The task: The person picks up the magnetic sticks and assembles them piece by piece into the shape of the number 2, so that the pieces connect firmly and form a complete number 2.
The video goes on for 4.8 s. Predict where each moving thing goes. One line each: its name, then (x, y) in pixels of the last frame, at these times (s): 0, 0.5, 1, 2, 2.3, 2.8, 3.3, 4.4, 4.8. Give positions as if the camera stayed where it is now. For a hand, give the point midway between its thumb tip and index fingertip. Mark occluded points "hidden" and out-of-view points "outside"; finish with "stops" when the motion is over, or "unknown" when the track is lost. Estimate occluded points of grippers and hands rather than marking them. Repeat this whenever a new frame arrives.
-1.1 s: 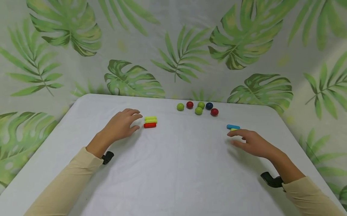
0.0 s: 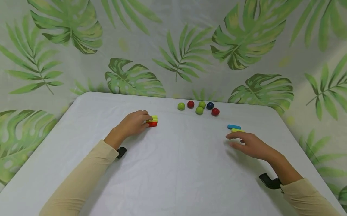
red magnetic stick: (152, 124) (153, 127) (162, 130) (182, 128) stops
left hand: (153, 123) (155, 128) (165, 130) (185, 128) stops
right hand: (230, 141) (231, 142) (233, 144) (225, 140) (223, 131) (214, 122) (205, 109) (198, 113) (199, 117)

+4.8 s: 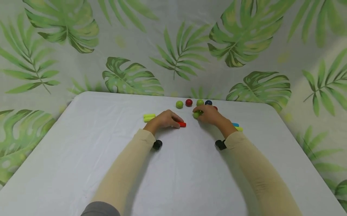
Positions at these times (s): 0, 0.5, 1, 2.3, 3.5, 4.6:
red magnetic stick: (181, 124) (181, 124) (182, 125) (186, 120) (190, 118) (192, 118)
green magnetic ball: (196, 115) (201, 120) stops
left hand: (184, 124) (184, 124) (184, 125) (188, 120) (192, 118) (195, 119)
right hand: (198, 115) (202, 119) stops

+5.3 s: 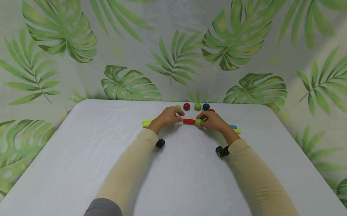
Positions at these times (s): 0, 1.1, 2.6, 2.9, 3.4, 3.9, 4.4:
green magnetic ball: (178, 108) (178, 108) (178, 109) (178, 110) (176, 112) (174, 115) (170, 117)
left hand: (184, 118) (163, 109) (181, 106) (182, 109) (181, 110) (178, 113) (173, 117)

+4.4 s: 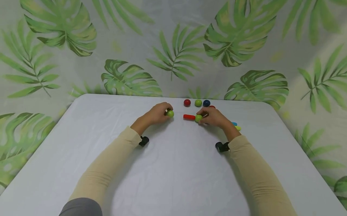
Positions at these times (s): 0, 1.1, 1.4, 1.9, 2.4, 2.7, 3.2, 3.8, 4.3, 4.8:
green magnetic ball: (170, 113) (173, 115) (173, 115) (175, 115) (177, 115) (177, 115) (179, 116) (180, 116) (178, 116) (177, 115)
left hand: (173, 114) (176, 115) (177, 115) (179, 115) (180, 115) stops

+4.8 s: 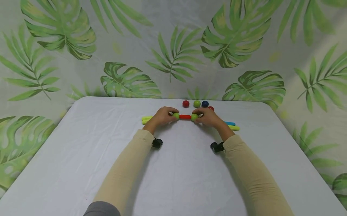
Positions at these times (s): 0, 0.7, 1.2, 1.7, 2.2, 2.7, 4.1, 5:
blue magnetic stick: (229, 124) (229, 124) (229, 124) (229, 124) (226, 122) (226, 123) (228, 135) (200, 124)
right hand: (196, 117) (223, 121) (237, 125) (230, 121) (226, 122) (226, 122) (226, 132) (202, 120)

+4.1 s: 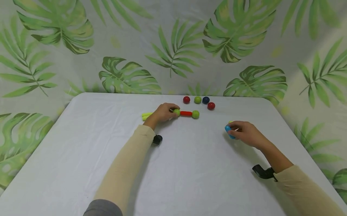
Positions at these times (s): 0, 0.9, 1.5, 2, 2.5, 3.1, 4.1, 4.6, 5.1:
blue magnetic stick: (230, 132) (202, 121) (200, 122) (198, 122) stops
right hand: (227, 129) (203, 117) (201, 117) (201, 118) (200, 118) (199, 117) (212, 105) (205, 98) (200, 100)

